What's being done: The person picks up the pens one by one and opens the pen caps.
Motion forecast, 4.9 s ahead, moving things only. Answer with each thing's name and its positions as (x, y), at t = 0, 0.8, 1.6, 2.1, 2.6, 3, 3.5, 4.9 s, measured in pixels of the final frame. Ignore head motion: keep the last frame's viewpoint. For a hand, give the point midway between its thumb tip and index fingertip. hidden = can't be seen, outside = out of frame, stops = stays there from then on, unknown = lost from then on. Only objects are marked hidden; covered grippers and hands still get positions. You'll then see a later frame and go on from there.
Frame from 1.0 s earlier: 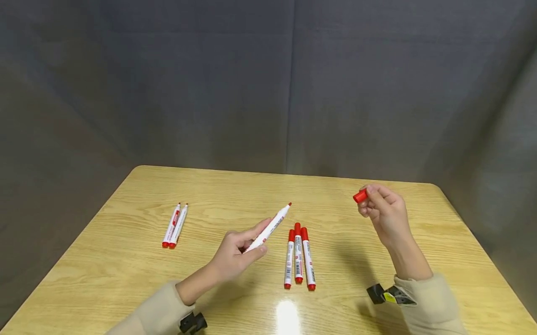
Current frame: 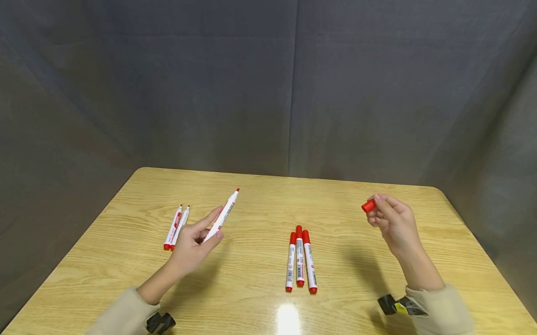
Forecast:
white marker with red end: (220, 219) (183, 215) (156, 213) (159, 218) (162, 224) (165, 225) (168, 225) (163, 227)
red marker cap: (368, 206) (375, 211) (380, 212) (386, 213) (392, 214) (393, 214) (395, 217) (404, 228)
left hand: (226, 219) (191, 213) (168, 210) (170, 214) (173, 218) (175, 219) (176, 219) (194, 210)
right hand: (367, 198) (372, 204) (378, 206) (383, 206) (389, 206) (390, 207) (390, 209) (394, 219)

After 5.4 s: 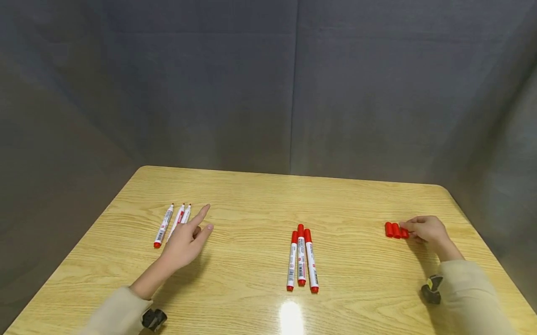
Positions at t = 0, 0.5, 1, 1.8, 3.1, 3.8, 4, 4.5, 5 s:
white marker with red end: (292, 263) (292, 263) (292, 263) (292, 261) (300, 245) (298, 245) (297, 243) (302, 234) (301, 236)
red marker cap: (294, 237) (294, 237) (294, 237) (296, 236) (308, 214) (314, 218) (315, 218) (322, 211) (322, 209)
left hand: (217, 212) (260, 232) (283, 249) (293, 257) (299, 245) (302, 238) (302, 237) (304, 231) (304, 230)
right hand: (395, 223) (403, 217) (409, 213) (396, 214) (313, 212) (311, 211) (313, 212) (319, 205) (319, 204)

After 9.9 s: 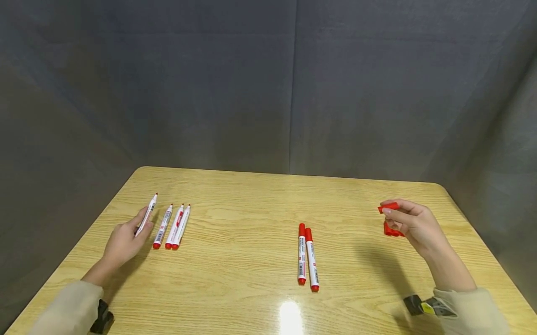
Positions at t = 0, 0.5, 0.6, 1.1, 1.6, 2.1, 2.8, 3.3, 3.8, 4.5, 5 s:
white marker with red end: (146, 217) (149, 219) (149, 219) (153, 224) (157, 223) (158, 221) (156, 226) stops
red marker cap: (388, 207) (392, 207) (394, 208) (394, 209) (399, 209) (404, 212) (410, 215) (415, 220) (414, 227) (411, 230) (411, 231)
left hand: (159, 212) (161, 214) (160, 214) (165, 218) (166, 217) (165, 216) (148, 205) (158, 201) (182, 204) (225, 214) (255, 223)
right hand: (378, 207) (381, 208) (383, 208) (384, 208) (388, 209) (393, 210) (402, 211) (405, 216) (403, 227) (404, 228) (408, 221)

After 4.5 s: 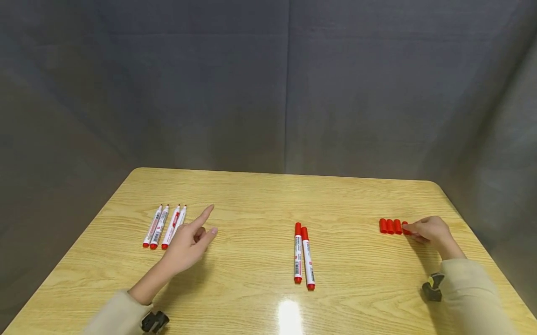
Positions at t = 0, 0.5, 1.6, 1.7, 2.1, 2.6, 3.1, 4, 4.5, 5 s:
white marker with red end: (298, 255) (298, 255) (298, 255) (298, 255) (298, 255) (297, 254) (296, 253) (293, 250) (296, 239) (301, 234)
red marker cap: (298, 229) (298, 229) (298, 229) (298, 229) (298, 229) (298, 229) (299, 228) (295, 226) (299, 210) (305, 201)
left hand: (221, 214) (251, 223) (284, 239) (286, 240) (290, 245) (297, 248) (296, 247) (295, 244) (297, 234) (301, 231)
right hand: (399, 226) (403, 219) (397, 211) (397, 211) (396, 212) (392, 212) (389, 211) (382, 213) (367, 210) (348, 204)

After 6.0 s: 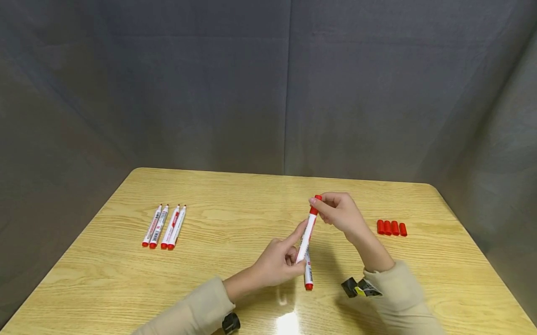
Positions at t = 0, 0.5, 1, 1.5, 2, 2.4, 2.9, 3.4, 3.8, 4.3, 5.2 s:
white marker with red end: (306, 237) (301, 237) (288, 241) (274, 244) (248, 233) (236, 228) (221, 222) (205, 216) (191, 212) (174, 212) (147, 210)
red marker cap: (315, 204) (317, 204) (345, 201) (374, 197) (377, 202) (382, 205) (385, 209) (389, 211) (393, 212) (396, 213) (400, 213)

